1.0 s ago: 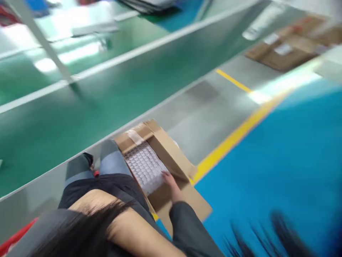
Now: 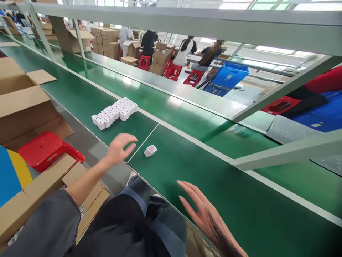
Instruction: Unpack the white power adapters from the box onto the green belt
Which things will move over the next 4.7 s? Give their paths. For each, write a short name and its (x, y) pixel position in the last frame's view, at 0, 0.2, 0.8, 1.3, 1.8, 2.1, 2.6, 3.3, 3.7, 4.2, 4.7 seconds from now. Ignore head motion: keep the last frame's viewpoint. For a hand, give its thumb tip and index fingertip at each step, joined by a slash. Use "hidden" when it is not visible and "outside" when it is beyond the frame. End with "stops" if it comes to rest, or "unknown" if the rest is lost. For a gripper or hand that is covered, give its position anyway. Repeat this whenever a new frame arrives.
white adapter shell: hidden hidden hidden hidden hidden hidden (118, 132) (130, 140) (146, 133) (169, 156) (161, 161)
white adapter shell: hidden hidden hidden hidden hidden hidden hidden (128, 129) (132, 138) (138, 150) (139, 156)
left hand: (134, 144)/(135, 141) (113, 122)/(107, 113) (114, 120)/(106, 110) (113, 121)/(106, 111) (125, 130)/(119, 116) (108, 130)/(104, 123) (111, 140)/(115, 132) (124, 139)/(123, 129) (127, 132)/(132, 123) (139, 156)/(141, 146) (139, 159)/(144, 153)
right hand: (174, 189)/(172, 174) (156, 164)/(158, 150) (163, 158)/(167, 147) (162, 159)/(166, 148) (164, 156)/(166, 146) (135, 136)/(133, 127) (114, 136)/(124, 122) (128, 136)/(130, 131) (146, 138)/(144, 129) (164, 158)/(166, 150) (162, 164)/(158, 159)

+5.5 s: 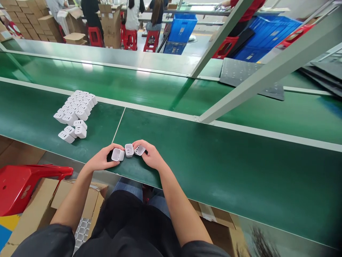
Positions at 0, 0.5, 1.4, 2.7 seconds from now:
white adapter shell: (129, 150) (127, 154) (122, 165) (145, 152)
white adapter shell: (140, 150) (135, 153) (126, 176) hidden
left hand: (119, 162)/(123, 151) (127, 166)/(128, 145) (110, 145)/(128, 146) (145, 154)/(143, 141)
right hand: (144, 154)/(134, 150) (140, 154)/(131, 146) (141, 145)/(137, 138) (142, 153)/(143, 153)

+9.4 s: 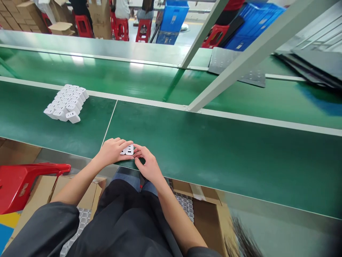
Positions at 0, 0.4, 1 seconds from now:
group of three white adapter shells: (126, 150) (128, 156) (160, 168)
left hand: (133, 157)/(131, 143) (117, 133)/(136, 143) (154, 146)/(164, 153)
right hand: (137, 157)/(132, 145) (142, 169)/(145, 154) (164, 176)/(162, 165)

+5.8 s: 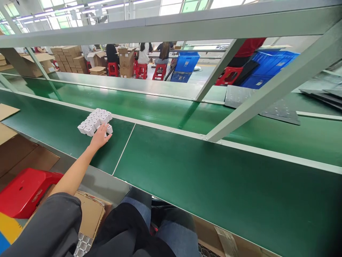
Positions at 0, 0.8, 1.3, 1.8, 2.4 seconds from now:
group of three white adapter shells: (107, 129) (106, 129) (107, 128) (127, 149) (201, 228)
left hand: (110, 134)/(108, 125) (109, 135)/(105, 120) (112, 132)/(106, 120) (126, 137)/(131, 138) (204, 206)/(201, 209)

